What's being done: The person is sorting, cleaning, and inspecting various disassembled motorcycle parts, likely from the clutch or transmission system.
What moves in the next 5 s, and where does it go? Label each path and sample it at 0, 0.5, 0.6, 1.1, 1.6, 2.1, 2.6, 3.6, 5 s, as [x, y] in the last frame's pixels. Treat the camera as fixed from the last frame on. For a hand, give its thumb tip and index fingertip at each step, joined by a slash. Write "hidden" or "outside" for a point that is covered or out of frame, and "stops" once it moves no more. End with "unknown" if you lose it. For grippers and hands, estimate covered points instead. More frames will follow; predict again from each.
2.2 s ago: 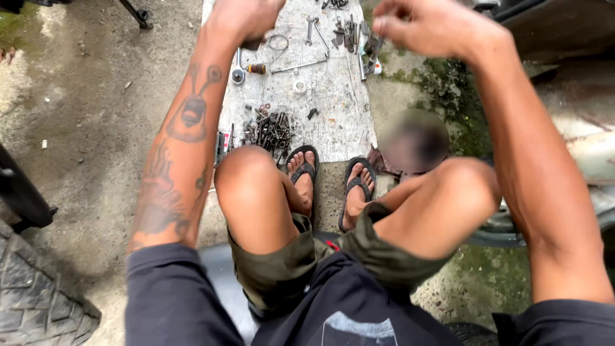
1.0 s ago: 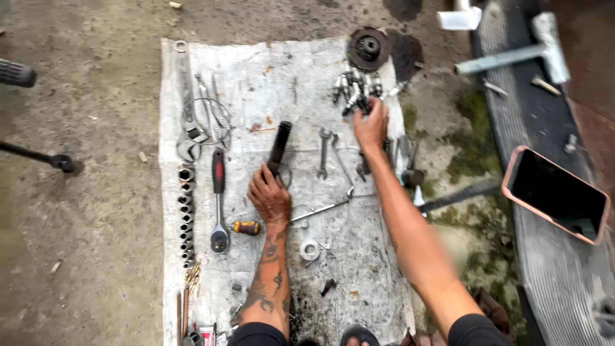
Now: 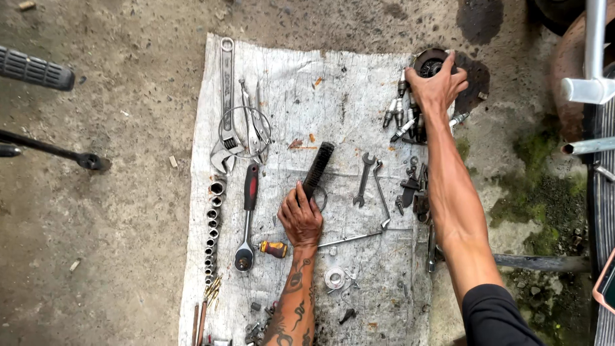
black wire brush: [316, 172] [326, 170] [332, 174] [313, 164] [312, 165] [313, 166] [317, 173] [319, 213] [321, 214]
clutch plate stack with centre gear: [432, 67] [419, 127] [409, 172] [357, 269] [358, 271] [358, 271] [351, 267] [362, 264] [362, 264]
bunch of spark plugs: [406, 117] [406, 117] [406, 117] [406, 117] [406, 117] [406, 117] [406, 117] [408, 102] [422, 158]
left hand: [310, 198]/[298, 183] [316, 197]/[306, 181] [320, 201]/[311, 182] [307, 190]/[296, 177] [306, 191]/[294, 179] [308, 191]/[295, 178] [308, 198]/[297, 184] [312, 240]/[300, 223] [311, 238]/[301, 225]
right hand: [410, 70]/[457, 53] [393, 134]/[435, 115] [382, 178]/[425, 160] [336, 282]/[371, 254] [593, 201]/[563, 215] [418, 135]/[417, 138] [349, 255]/[358, 240] [376, 99]/[409, 81] [417, 149]/[422, 146]

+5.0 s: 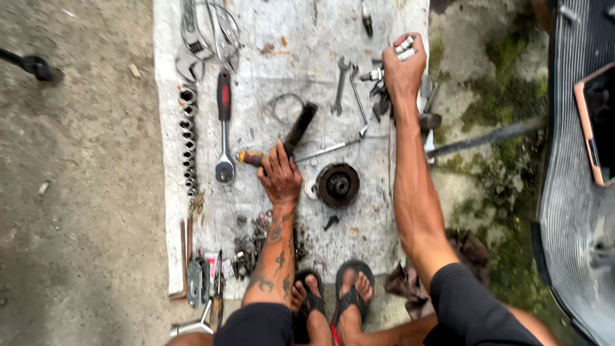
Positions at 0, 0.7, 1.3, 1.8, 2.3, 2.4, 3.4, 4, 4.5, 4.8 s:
black wire brush: [298, 131] [295, 132] [297, 131] [302, 126] [299, 197] [310, 214] [342, 270] [344, 291] [351, 293] [354, 298]
bunch of spark plugs: [396, 58] [350, 232] [366, 232] stops
single spark plug: [367, 21] [367, 21] [382, 65] [396, 106] [368, 231] [370, 243] hidden hidden hidden hidden
left hand: [289, 157]/[278, 142] [288, 160]/[277, 145] [288, 155]/[277, 139] [294, 155]/[283, 140] [307, 229]/[292, 217] [322, 239]/[308, 227] [322, 283]/[317, 271] [338, 231]/[331, 226] [286, 284]/[284, 282] [251, 306]/[238, 307]
right hand: [393, 52]/[397, 47] [347, 220]/[360, 211] unknown

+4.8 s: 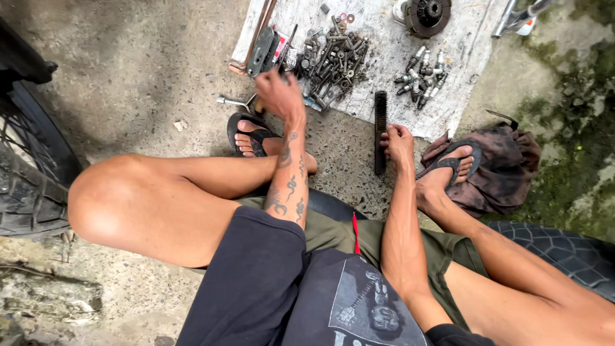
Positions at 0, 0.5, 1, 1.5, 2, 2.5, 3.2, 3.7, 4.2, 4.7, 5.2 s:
black wire brush: [381, 132] [385, 133] [386, 132] [387, 127] [396, 130] [403, 128] stops
clutch plate stack with centre gear: [429, 12] [429, 12] [429, 12] [429, 12] [429, 12] [429, 8] [390, 72] [361, 129] [376, 123] [379, 121] [399, 109]
perforated metal clutch drum: hidden hidden hidden hidden hidden hidden [376, 66] [347, 130] [351, 127] [365, 107] [401, 103]
left hand: [291, 75]/[279, 71] [285, 80]/[276, 73] [287, 68]/[288, 59] [351, 102]/[351, 95] [353, 109]/[353, 107] [371, 73]/[375, 68] [366, 41]/[385, 59] [347, 106]/[355, 115] [350, 104]/[356, 115] [368, 88]/[366, 88] [419, 111]/[401, 100]
right hand: [388, 125]/[389, 126] [389, 129]/[389, 129] [387, 137]/[387, 135] [379, 141]/[394, 139] [398, 112]/[414, 109] [427, 8]/[445, 1] [388, 73]/[404, 66] [356, 132]/[371, 128] [377, 125]/[387, 125] [381, 122]/[387, 124] [407, 120]/[401, 116]

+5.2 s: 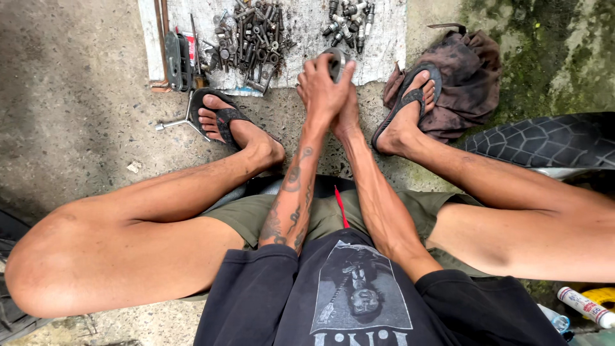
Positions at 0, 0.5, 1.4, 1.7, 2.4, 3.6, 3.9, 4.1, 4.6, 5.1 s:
clutch plate stack with centre gear: [336, 69] [387, 78] [461, 90] [462, 87] [463, 84] [450, 90] [444, 95] stops
perforated metal clutch drum: [333, 63] [384, 68] [466, 88] [466, 86] [466, 83] [453, 87] [444, 95] [449, 90] [426, 89] [440, 91]
left hand: [353, 65]/[333, 60] [383, 77]/[385, 62] [345, 64]/[342, 58] [342, 65]/[339, 61] [333, 70]/[329, 67] [357, 73]/[351, 69] [422, 93]/[414, 87] [438, 88]/[429, 86] [421, 83]/[414, 67] [436, 87]/[424, 78]
right hand: [346, 78]/[341, 76] [410, 79]/[390, 61] [466, 102]/[450, 87] [445, 81]/[482, 95] [441, 82]/[463, 90] [460, 91]/[468, 104] [448, 109]/[444, 112] [445, 105]/[452, 112] [433, 102]/[445, 100] [456, 105]/[459, 99]

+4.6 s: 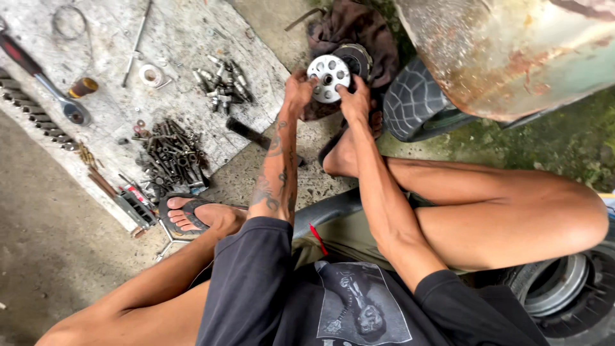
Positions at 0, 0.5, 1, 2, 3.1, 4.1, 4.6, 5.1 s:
perforated metal clutch drum: [328, 79] [335, 76] [326, 86] [283, 99] [285, 99] [286, 105] [322, 84] [342, 77]
metal hub disc with shaft: hidden hidden hidden [294, 98] [295, 100] [341, 80] stops
left hand: [318, 77]/[305, 68] [323, 80]/[312, 78] [310, 96]/[306, 84] [275, 96]/[278, 89] [274, 99]/[279, 93] [255, 114]/[268, 107] [277, 117]/[281, 115] [267, 126]/[274, 126]
right hand: [339, 86]/[351, 74] [360, 74]/[361, 65] [355, 70]/[337, 80] [295, 94]/[298, 97] [310, 80]/[315, 89] [319, 94]/[334, 96] [333, 79]/[335, 78] [353, 75]/[359, 78]

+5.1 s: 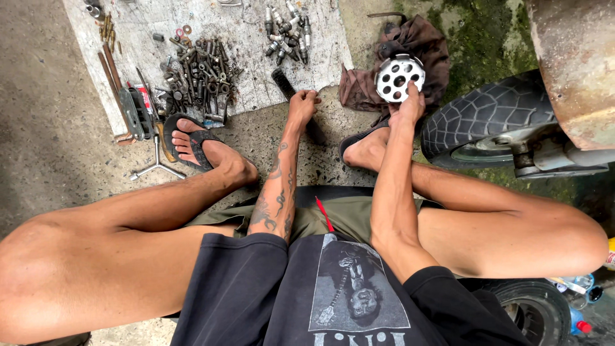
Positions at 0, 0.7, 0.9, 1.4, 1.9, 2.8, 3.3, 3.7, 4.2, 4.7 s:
clutch plate stack with centre gear: [403, 77] [403, 77] [403, 77] [403, 77] [403, 77] [400, 75] [395, 74] [386, 73] [330, 47] [323, 56]
perforated metal clutch drum: [400, 79] [291, 92] [277, 83] [281, 83] [282, 85] [296, 88] [296, 88] [301, 91] [293, 88] [293, 89]
metal hub disc with shaft: [402, 80] [402, 80] [399, 79] [399, 71] [366, 81] [332, 61] stops
left hand: [313, 91]/[317, 95] [263, 77]/[286, 77] [251, 72]/[279, 66] [264, 69]/[276, 69] [261, 67]/[275, 64] [279, 72]/[287, 74] [284, 67]/[291, 69] [289, 72]/[294, 74] [280, 65]/[286, 71] [281, 69]/[288, 73]
right hand: [411, 81]/[413, 87] [351, 73]/[346, 76] [386, 82]/[402, 81] [398, 74]/[407, 77] [362, 78]/[367, 76] [405, 71]/[424, 73] [407, 67]/[415, 71] [398, 67]/[406, 74] [347, 45]/[348, 53] [368, 62]/[376, 62]

